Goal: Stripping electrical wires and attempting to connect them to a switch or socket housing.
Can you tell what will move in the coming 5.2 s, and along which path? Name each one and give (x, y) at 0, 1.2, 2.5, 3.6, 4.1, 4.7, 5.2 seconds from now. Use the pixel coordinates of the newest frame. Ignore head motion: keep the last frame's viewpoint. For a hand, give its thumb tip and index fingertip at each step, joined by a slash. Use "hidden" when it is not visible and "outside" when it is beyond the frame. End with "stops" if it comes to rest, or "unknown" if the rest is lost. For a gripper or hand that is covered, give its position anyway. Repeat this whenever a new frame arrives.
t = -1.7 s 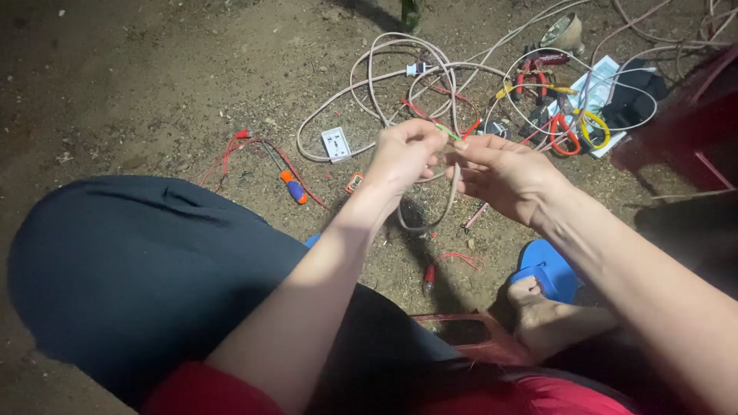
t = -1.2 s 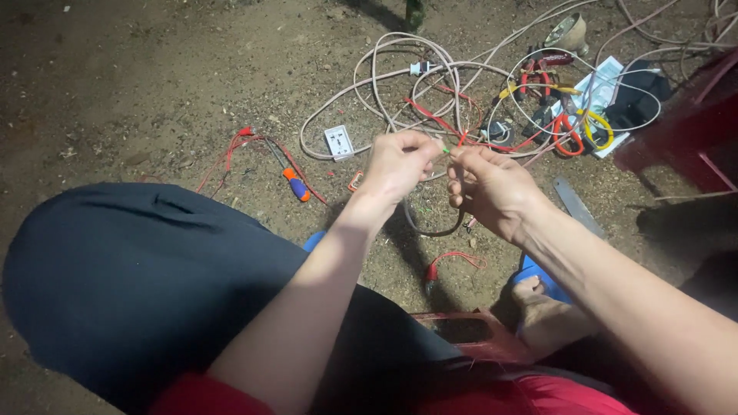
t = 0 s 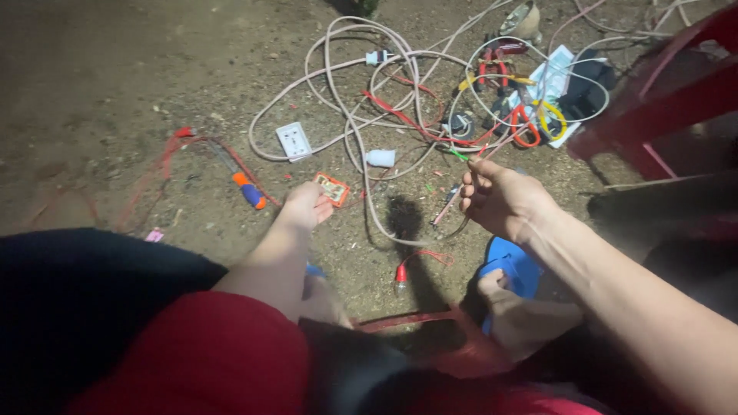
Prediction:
orange socket housing: (332, 189) (323, 165) (343, 162) (443, 133) (400, 102) (467, 161) (390, 104)
beige cable with stripped green and red wires: (461, 225) (468, 219) (476, 208) (500, 160) (482, 192) (468, 171) (469, 152)
left hand: (325, 188)/(322, 192) (327, 177)/(320, 185) (361, 156)/(344, 168) (441, 116)/(444, 114) (422, 113)/(388, 84) (488, 143)/(454, 112) (348, 58)/(386, 59)
right hand: (467, 166)/(468, 173) (467, 165)/(468, 165) (471, 170)/(472, 170) (502, 102)/(498, 115) (524, 132)/(517, 139) (479, 139)/(471, 140) (469, 101)/(465, 100)

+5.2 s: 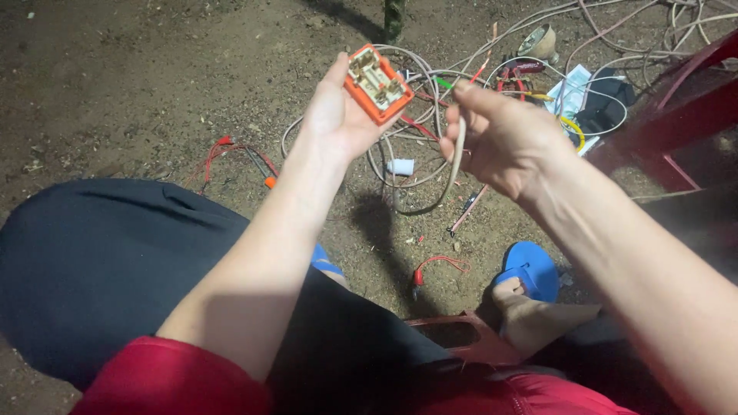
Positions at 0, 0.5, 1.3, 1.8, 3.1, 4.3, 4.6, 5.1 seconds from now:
orange socket housing: (377, 84) (395, 77) (405, 87) (418, 89) (399, 88) (422, 92) (396, 97) (440, 114)
left hand: (345, 56)/(382, 58) (365, 45)/(401, 51) (375, 68)/(404, 63) (412, 99)/(416, 80) (383, 61)/(421, 75) (401, 76)/(431, 83) (414, 69)/(421, 89) (465, 97)/(468, 107)
right hand: (458, 91)/(455, 91) (440, 101)/(453, 109) (446, 100)/(450, 104) (447, 96)/(453, 108) (438, 91)/(436, 102) (447, 87)/(451, 115) (465, 83)/(468, 97) (458, 89)/(461, 103)

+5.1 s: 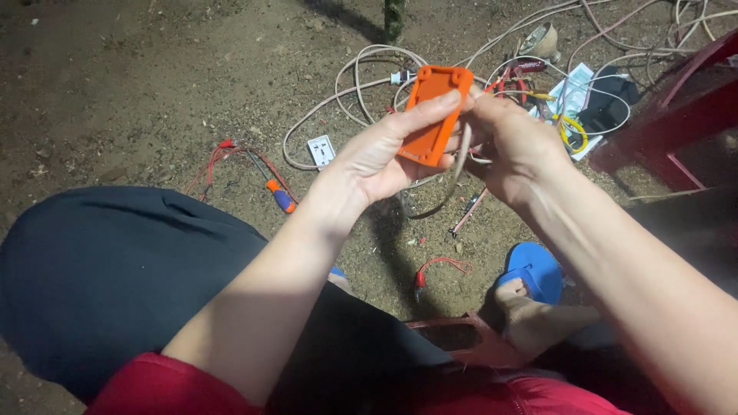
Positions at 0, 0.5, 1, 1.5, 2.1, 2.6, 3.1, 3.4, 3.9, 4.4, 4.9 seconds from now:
orange socket housing: (436, 115) (441, 142) (451, 145) (455, 149) (444, 135) (449, 140) (458, 128) (452, 131) (450, 133) (450, 135) (415, 105)
beige cable with stripped green and red wires: (465, 148) (409, 209) (393, 208) (383, 210) (407, 202) (404, 205) (430, 201) (425, 203) (425, 205) (427, 205) (418, 181)
left hand: (460, 99)/(465, 108) (475, 150)/(469, 145) (471, 168)/(456, 148) (472, 174)/(457, 147) (470, 149)/(459, 131) (480, 157)/(470, 138) (485, 132)/(479, 137) (480, 139)/(474, 145) (478, 138)/(471, 146) (481, 136)/(474, 146) (445, 96)/(434, 106)
right hand: (454, 90)/(458, 103) (470, 109)/(462, 133) (472, 111)/(460, 124) (481, 116)/(478, 129) (467, 143)/(468, 149) (498, 128)/(492, 151) (466, 125)/(446, 132) (459, 131)/(441, 127) (455, 131)/(435, 130) (469, 126)/(453, 126) (545, 128)/(526, 124)

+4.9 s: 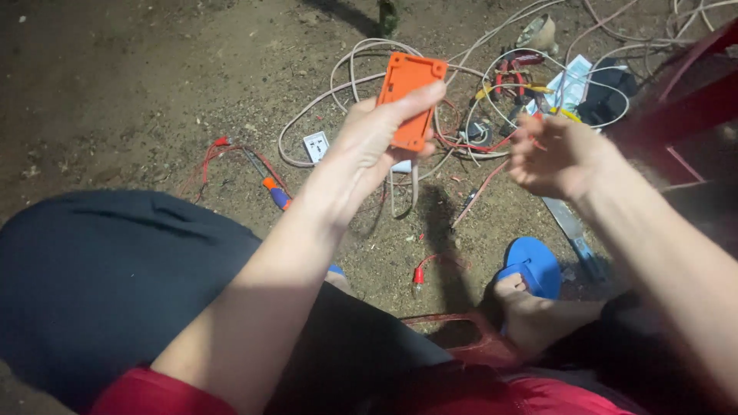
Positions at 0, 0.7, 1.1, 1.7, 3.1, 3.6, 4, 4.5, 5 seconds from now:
orange socket housing: (412, 101) (419, 82) (430, 93) (385, 80) (399, 79) (403, 79) (414, 83) (428, 80) (432, 81)
beige cable with stripped green and red wires: (415, 179) (433, 157) (443, 160) (451, 131) (444, 137) (446, 139) (445, 139) (444, 136) (433, 140)
left hand: (442, 92)/(431, 101) (403, 53)/(442, 54) (415, 64)/(456, 65) (350, 50)/(390, 63) (368, 56)/(399, 62) (369, 56)/(397, 63) (385, 57)/(417, 66) (411, 68)/(434, 85) (409, 82)/(429, 98)
right hand: (544, 123)/(525, 118) (469, 64)/(448, 102) (454, 80)/(449, 78) (431, 72)/(433, 84) (424, 78)/(431, 95) (425, 82)/(432, 98) (429, 83)/(430, 98) (436, 82)/(438, 95) (436, 88)/(438, 93)

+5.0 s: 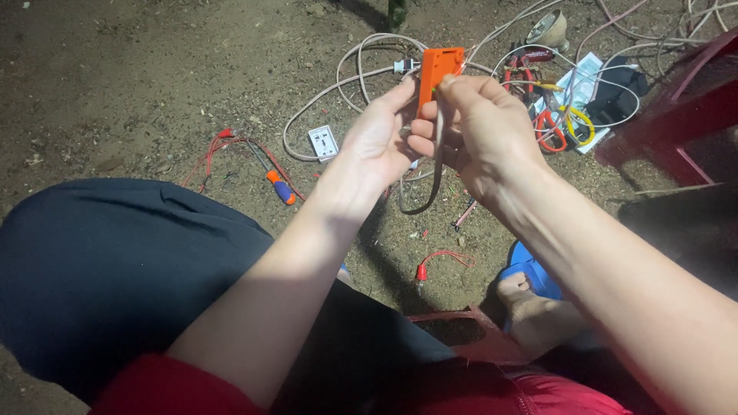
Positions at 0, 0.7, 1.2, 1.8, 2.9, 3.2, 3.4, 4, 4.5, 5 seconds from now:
orange socket housing: (439, 76) (422, 80) (422, 98) (413, 95) (406, 94) (409, 84) (410, 89) (419, 84) (390, 99) (402, 117)
beige cable with stripped green and red wires: (439, 136) (417, 134) (410, 141) (405, 139) (407, 139) (411, 140) (417, 144) (421, 144) (396, 125) (408, 145)
left hand: (416, 77)/(436, 93) (396, 82)/(420, 82) (398, 99)/(432, 94) (393, 100)/(436, 87) (384, 103)/(410, 89) (368, 88)/(390, 90) (375, 92)/(390, 93) (384, 87)/(399, 89) (356, 110)/(366, 117) (366, 123)/(376, 131)
right hand: (444, 83)/(446, 88) (442, 72)/(441, 71) (452, 65)/(459, 67) (455, 70)/(459, 66) (461, 66)/(447, 74) (439, 54)/(441, 72) (434, 67)/(441, 67) (437, 81)/(440, 80) (398, 102)/(402, 105) (417, 122)/(418, 130)

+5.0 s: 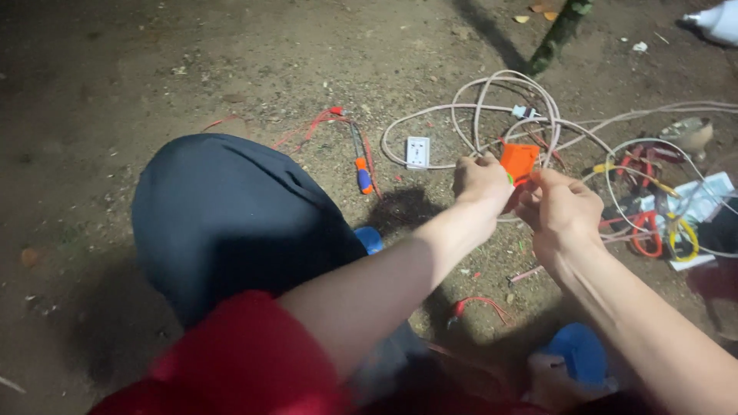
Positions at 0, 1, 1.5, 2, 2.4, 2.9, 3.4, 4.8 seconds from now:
orange socket housing: (519, 165) (577, 147) (572, 151) (577, 155) (578, 160) (561, 169) (555, 176) (553, 192)
beige cable with stripped green and red wires: (513, 193) (557, 203) (542, 203) (540, 209) (538, 212) (529, 211) (524, 213) (511, 219)
left hand: (483, 157)/(485, 167) (549, 147)/(565, 142) (535, 143)/(544, 145) (542, 134)/(549, 142) (543, 135)/(547, 148) (523, 157)/(537, 165) (535, 153)/(564, 169) (541, 166)/(562, 187)
right hand: (532, 176)/(530, 183) (629, 167)/(633, 167) (613, 168)/(611, 177) (608, 170)/(604, 178) (602, 172)/(601, 180) (589, 157)/(594, 169) (581, 165)/(572, 164) (582, 180)/(557, 197)

